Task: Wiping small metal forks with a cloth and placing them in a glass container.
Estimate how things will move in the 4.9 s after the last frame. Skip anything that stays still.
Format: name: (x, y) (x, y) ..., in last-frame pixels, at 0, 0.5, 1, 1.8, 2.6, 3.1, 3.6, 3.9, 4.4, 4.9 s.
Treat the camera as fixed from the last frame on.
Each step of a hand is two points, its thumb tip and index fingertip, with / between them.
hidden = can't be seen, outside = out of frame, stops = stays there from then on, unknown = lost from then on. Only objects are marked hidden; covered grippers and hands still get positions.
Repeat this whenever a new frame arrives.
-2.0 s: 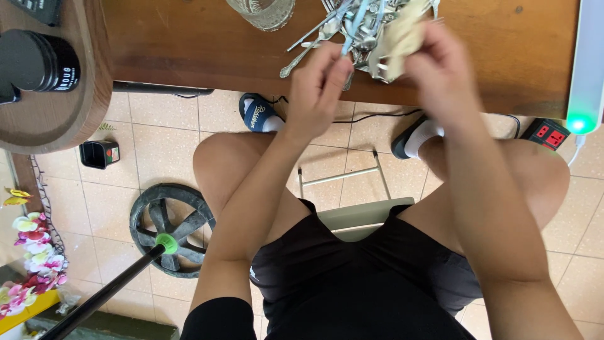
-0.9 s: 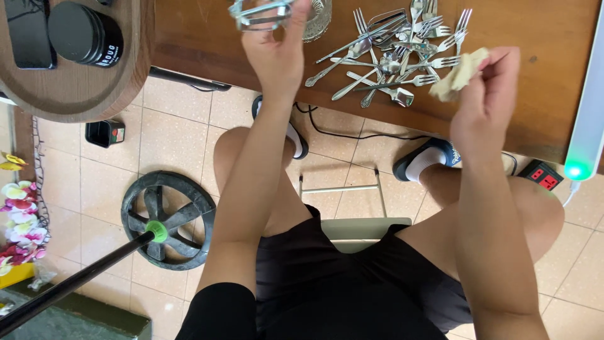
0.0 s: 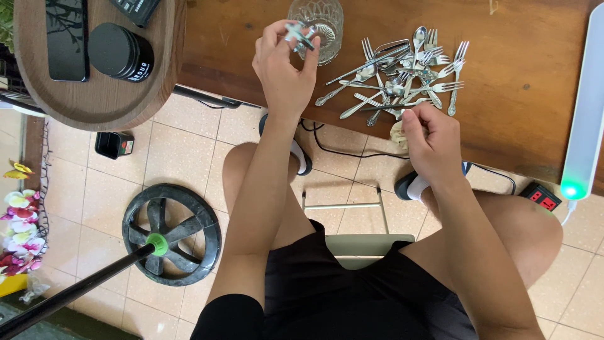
cream wiping cloth: (399, 134) (407, 136) (415, 133) (413, 133) (411, 135) (408, 134) (408, 137) (405, 136) (410, 134) (414, 132)
metal peeler: (299, 36) (351, 34) stops
metal tongs: (374, 61) (374, 61) (384, 57) (262, 41) (343, 27) (342, 38) stops
small square-tipped spoon: (343, 87) (343, 87) (343, 87) (343, 87) (343, 87) (357, 84) (373, 105) (275, 35) (319, 50) (319, 55)
left hand: (317, 42)/(309, 38) (306, 50)/(303, 25) (359, 74)/(363, 50) (297, 46)/(301, 40) (320, 47)/(323, 37) (347, 89)/(348, 79) (359, 101)/(353, 97) (284, 37)/(281, 31) (324, 51)/(318, 44) (361, 96)/(359, 83)
right hand: (406, 113)/(407, 126) (420, 106)/(413, 125) (404, 113)/(408, 132) (391, 121)/(400, 132) (387, 125)/(399, 134) (384, 126)/(398, 134) (385, 128)/(398, 136) (381, 128)/(394, 134) (387, 124)/(399, 133) (390, 120)/(403, 130)

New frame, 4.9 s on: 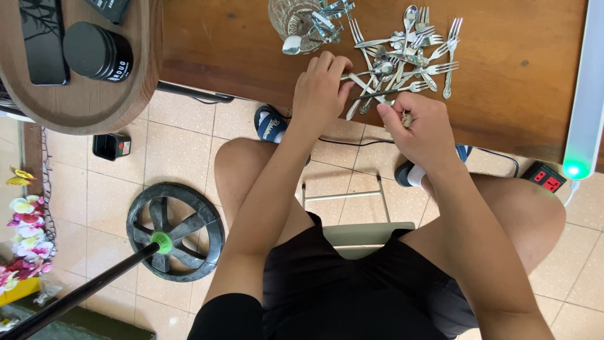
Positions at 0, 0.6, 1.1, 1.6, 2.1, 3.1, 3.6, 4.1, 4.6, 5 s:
cream wiping cloth: (407, 119) (402, 121) (396, 125) (398, 125) (402, 123) (449, 103) (440, 106) (412, 120) (411, 120) (442, 103)
round metal spoon: (363, 73) (388, 53) (248, 9) (255, 12) (283, 27) hidden hidden hidden hidden hidden
dark-handled metal fork: (391, 92) (391, 92) (391, 92) (391, 92) (391, 92) (394, 90) (385, 72) (216, 19) (278, 24) (285, 34)
left hand: (350, 84)/(348, 70) (355, 68)/(362, 60) (261, 27)/(267, 24) (273, 17)/(273, 11) (293, 32)/(292, 21) (378, 96)/(374, 90) (378, 76)/(372, 72) (251, 15)/(251, 6) (282, 17)/(283, 15) (382, 105)/(383, 103)
right hand: (382, 108)/(395, 118) (377, 113)/(390, 120) (368, 118)/(385, 124) (371, 116)/(387, 124) (375, 115)/(388, 123) (434, 80)/(447, 104) (425, 85)/(439, 108) (389, 106)/(403, 120) (387, 107)/(401, 117) (428, 81)/(439, 102)

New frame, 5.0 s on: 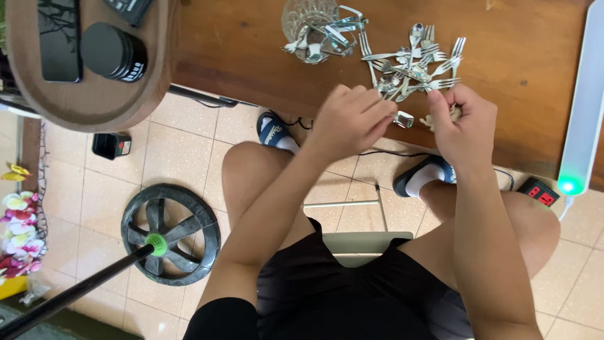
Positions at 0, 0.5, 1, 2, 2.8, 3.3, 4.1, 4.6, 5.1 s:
cream wiping cloth: (445, 115) (444, 119) (443, 120) (439, 120) (426, 127) (427, 126) (439, 118) (436, 121) (433, 122)
square spoon and small fork bunch: (398, 117) (391, 115) (390, 113) (383, 83) (270, 3) (294, 6) (310, 45) stops
bunch of small metal forks: hidden hidden hidden hidden (376, 64) (376, 64) (373, 59) (359, 52) (350, 54)
left hand: (388, 114)/(389, 112) (374, 101)/(365, 99) (377, 110)/(381, 98) (385, 119)/(386, 124) (285, 9)/outside (301, 16)/(302, 14) (388, 93)/(383, 87) (351, 79)/(339, 79) (361, 82)/(352, 67)
right hand: (433, 94)/(442, 114) (427, 98)/(439, 118) (428, 98)/(439, 118) (419, 103)/(432, 120) (405, 112)/(416, 124) (405, 113)/(419, 125) (421, 100)/(433, 117) (416, 104)/(428, 120) (413, 106)/(425, 123)

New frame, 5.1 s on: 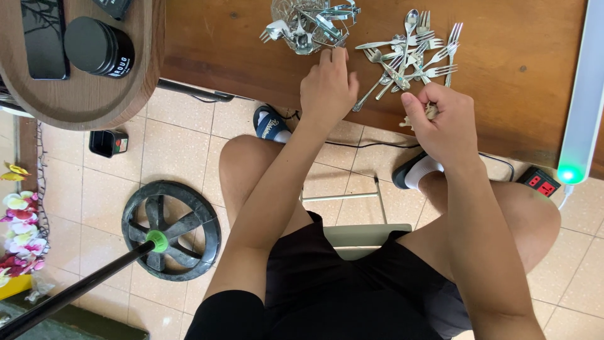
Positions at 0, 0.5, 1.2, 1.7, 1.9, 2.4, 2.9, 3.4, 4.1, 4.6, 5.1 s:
cream wiping cloth: (426, 113) (426, 113) (428, 113) (438, 110) (438, 110) (435, 111) (434, 111) (431, 113) (430, 114) (428, 116) (426, 118)
bunch of small metal forks: (340, 45) (350, 50) (387, 64) (378, 50) (378, 58) (369, 63) (377, 79) (366, 64) (357, 62) (355, 82) (329, 101)
left hand: (352, 75)/(343, 59) (339, 70)/(335, 58) (396, 75)/(377, 67) (372, 71)/(365, 71) (373, 70)/(377, 64) (372, 82)/(362, 73) (372, 91)/(363, 87) (356, 77)/(349, 81) (378, 65)/(362, 82) (384, 59)/(376, 75) (353, 54)/(352, 66)
right hand: (405, 97)/(418, 114) (406, 98)/(419, 113) (407, 98)/(420, 113) (416, 93)/(430, 110) (417, 92)/(430, 109) (414, 95)/(425, 111) (413, 96)/(425, 111) (409, 98)/(421, 113) (408, 101)/(423, 113) (405, 104)/(420, 114) (404, 104)/(418, 114)

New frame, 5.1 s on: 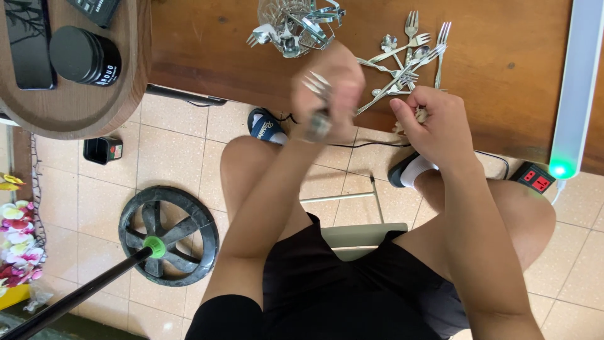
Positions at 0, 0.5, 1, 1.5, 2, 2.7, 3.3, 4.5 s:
cream wiping cloth: (417, 116) (410, 116) (410, 117) (409, 117) (419, 113) (454, 102) (446, 102) (407, 119)
bunch of small metal forks: (319, 102) (208, 21) (231, 17) (267, 11) (267, 19) (268, 32) stops
long spoon and forks bunch: (398, 81) (398, 81) (398, 81) (398, 81) (398, 81) (393, 69) (394, 48) (436, 84)
left hand: (340, 55)/(340, 67) (195, 6)/(229, 14) outside/(258, 2) outside/(272, 2) (254, 1)/outside (376, 84)/(374, 71) (375, 63)/(370, 69) (359, 68)/(407, 80)
right hand: (395, 103)/(410, 112) (386, 106)/(401, 115) (385, 109)/(399, 117) (383, 109)/(399, 117) (398, 100)/(410, 110) (437, 79)/(454, 106) (430, 81)/(444, 103) (419, 82)/(407, 91)

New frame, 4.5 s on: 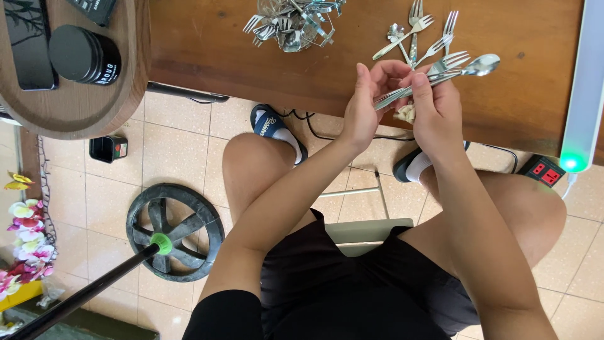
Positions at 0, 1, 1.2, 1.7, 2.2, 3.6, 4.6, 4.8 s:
cream wiping cloth: (407, 113) (393, 136) (397, 135) (401, 113) (405, 115) (467, 99) (462, 105) (460, 105)
long spoon and forks bunch: (436, 77) (406, 67) (383, 58) (389, 66) (227, 38) (257, 1) stops
few small metal forks: hidden hidden hidden hidden (409, 71) (409, 71) (400, 71) (397, 58)
left hand: (356, 62)/(406, 73) (405, 83)/(412, 94) (383, 65)/(398, 81) (393, 82)/(385, 78) (254, 37)/(269, 32) (260, 9)/outside (374, 82)/(374, 78) (374, 71)/(371, 67)
right hand: (418, 76)/(406, 85) (390, 105)/(381, 113) (380, 105)/(372, 106) (381, 106)/(385, 100) (376, 106)/(375, 92) (461, 68)/(446, 74) (476, 61)/(456, 70) (471, 63)/(450, 75)

